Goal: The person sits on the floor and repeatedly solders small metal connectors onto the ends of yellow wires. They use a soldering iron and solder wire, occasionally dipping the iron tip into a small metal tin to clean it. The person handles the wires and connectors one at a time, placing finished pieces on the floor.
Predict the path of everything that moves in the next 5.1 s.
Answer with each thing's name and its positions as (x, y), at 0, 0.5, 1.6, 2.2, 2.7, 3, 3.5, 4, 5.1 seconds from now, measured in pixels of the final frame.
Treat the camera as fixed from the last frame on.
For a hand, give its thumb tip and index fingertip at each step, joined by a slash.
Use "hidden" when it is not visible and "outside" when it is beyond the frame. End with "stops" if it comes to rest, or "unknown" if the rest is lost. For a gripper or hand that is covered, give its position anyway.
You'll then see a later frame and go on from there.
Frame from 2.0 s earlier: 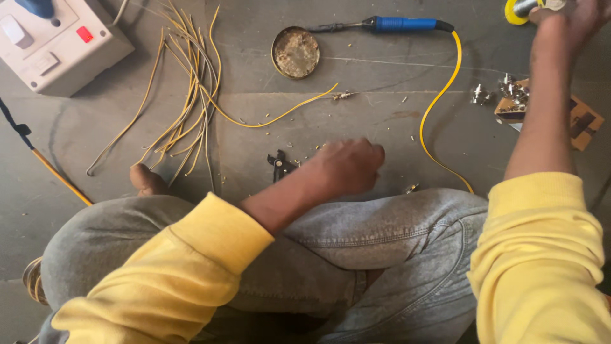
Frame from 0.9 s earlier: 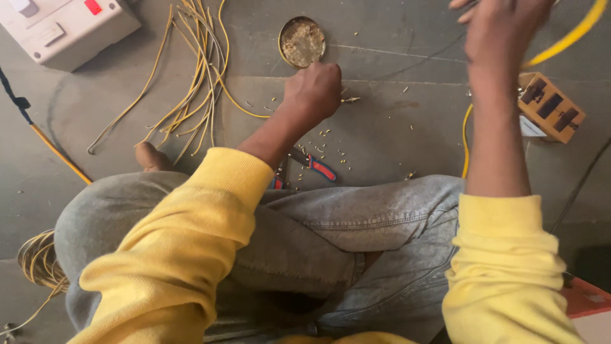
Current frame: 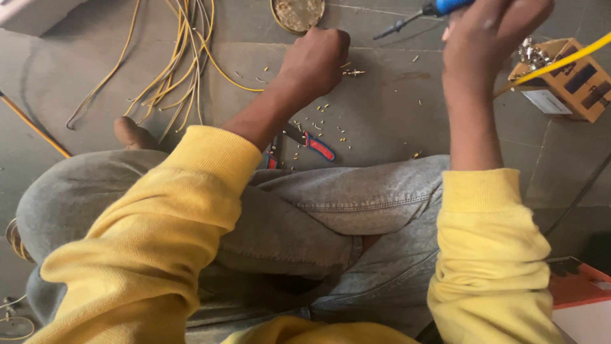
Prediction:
blue soldering iron: (447, 5) hidden (380, 24) (373, 20) (370, 27) (367, 25) (365, 24) (442, 16) (394, 34)
short yellow wire: (239, 85) (242, 84) (237, 89) (245, 55) (244, 65) (243, 64) (240, 66) (243, 64) (244, 63)
small metal connector: (354, 73) (354, 73) (344, 46) (350, 43) (343, 51) (341, 49) stops
left hand: (332, 61)/(336, 58) (333, 63)/(339, 55) (343, 46)/(324, 33) (333, 43)/(326, 43) (323, 45)/(321, 50) (327, 58)/(323, 55) (326, 62)/(321, 55) (329, 61)/(320, 52) (330, 58)/(320, 50)

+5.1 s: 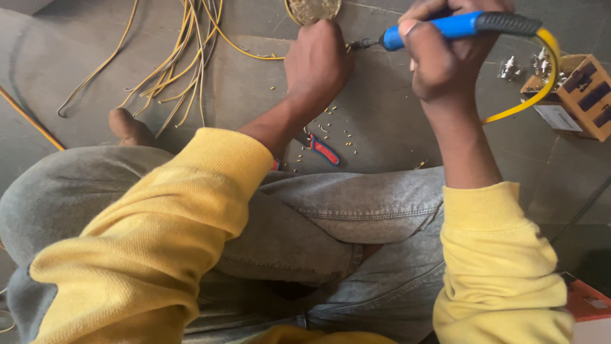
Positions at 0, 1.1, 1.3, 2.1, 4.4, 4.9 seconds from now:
blue soldering iron: (420, 32) (443, 25) (444, 24) (419, 40) hidden hidden
right hand: (413, 37)/(417, 35) (469, 29)/(475, 36) (468, 23)/(474, 29) (408, 37)/(409, 43) unknown

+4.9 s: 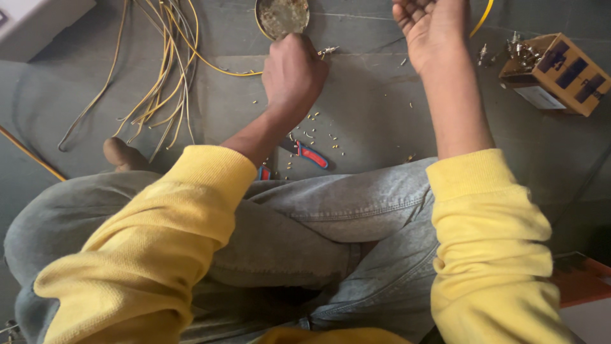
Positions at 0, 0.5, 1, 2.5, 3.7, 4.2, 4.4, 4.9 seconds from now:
left hand: (312, 60)/(311, 58) (314, 62)/(311, 59) (324, 60)/(312, 58) (326, 60)/(310, 58) outside outside unknown
right hand: outside outside (338, 57)/(332, 41) (342, 51)/(339, 37) unknown

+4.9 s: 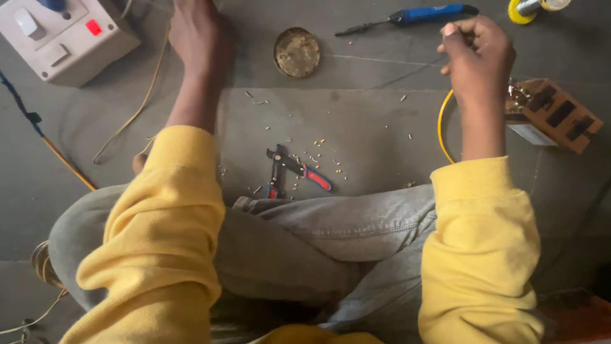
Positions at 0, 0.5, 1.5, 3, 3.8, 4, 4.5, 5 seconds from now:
round metal tin: (297, 53) (297, 53) (301, 55) (290, 23) (295, 15) stops
short yellow wire: hidden (289, 90) (266, 100) (262, 110) (266, 100) (268, 101) (270, 97) (278, 84)
left hand: (208, 13)/outside outside (288, 32)/(294, 18) outside outside outside outside outside
right hand: (446, 28)/(446, 32) (423, 31)/(424, 35) (293, 84)/(318, 25) (286, 56)/outside (288, 46)/outside (291, 48)/outside (294, 47)/outside (292, 48)/outside

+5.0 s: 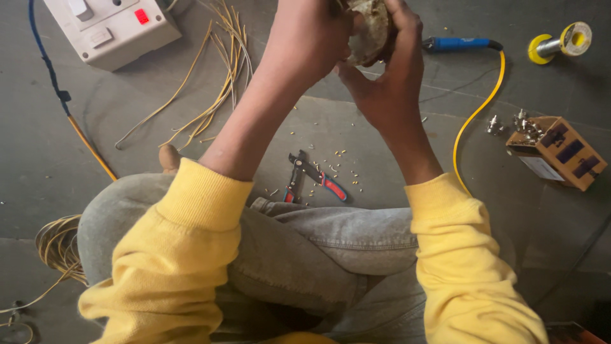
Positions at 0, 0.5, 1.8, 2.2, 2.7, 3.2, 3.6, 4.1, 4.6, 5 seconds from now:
round metal tin: (368, 33) (376, 29) (370, 34) (370, 35) (382, 31) (378, 27) (374, 31) (371, 30) (373, 29) (368, 32)
short yellow wire: (316, 94) (329, 81) (323, 90) (325, 90) (327, 87) (328, 89) (328, 86) (332, 83) stops
left hand: (351, 14)/(345, 10) (357, 10)/(354, 15) (348, 1)/(354, 5) (355, 4)/(362, 7) (358, 4)/(363, 10) (361, 12)/(364, 6) (371, 12)/(367, 1) (367, 10)/outside (372, 11)/outside (369, 4)/(362, 2)
right hand: (335, 62)/(386, 5) (337, 60)/(394, 3) (332, 60)/(386, 6) (339, 59)/(385, 7) (344, 54)/(396, 3) (344, 48)/outside (348, 51)/(392, 0) (351, 52)/(393, 1) (349, 55)/outside (344, 54)/outside

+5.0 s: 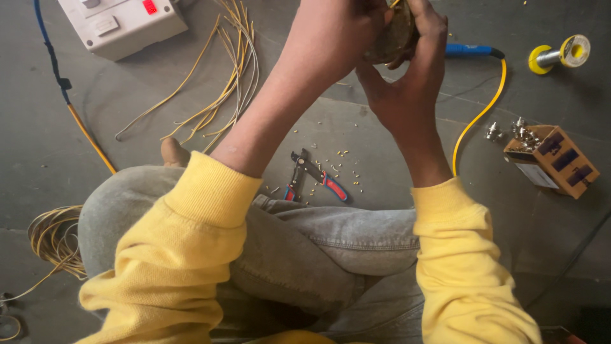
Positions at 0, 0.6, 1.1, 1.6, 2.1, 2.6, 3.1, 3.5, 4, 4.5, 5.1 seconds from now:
round metal tin: (392, 34) (349, 65) (341, 65) (332, 64) stops
short yellow wire: (342, 83) (359, 10) (335, 84) (320, 130) (314, 130) (304, 114) (310, 89) (270, 106) (266, 129) (260, 140) (261, 136)
small metal connector: hidden hidden (507, 128) (501, 126) (481, 96) (405, 92) (414, 107) (381, 101) (358, 111) stops
left hand: (383, 8)/(376, 5) (327, 15)/(324, 12) (358, 78)/(338, 78) (360, 94)/(347, 96) (356, 85)/(353, 83) (399, 101)/(395, 84) (392, 105)/(393, 99) (340, 83)/(337, 83) (328, 88)/(325, 92) (333, 101)/(330, 102) (335, 112)/(335, 108)
right hand: (356, 56)/(409, 2) (320, 86)/(355, 32) outside (510, 121)/(511, 124) (474, 100)/(483, 86) (405, 97)/(412, 92) (408, 109)/(419, 105) (366, 106)/(376, 98) (363, 113)/(360, 108) (358, 118)/(359, 109) (359, 117)/(358, 107)

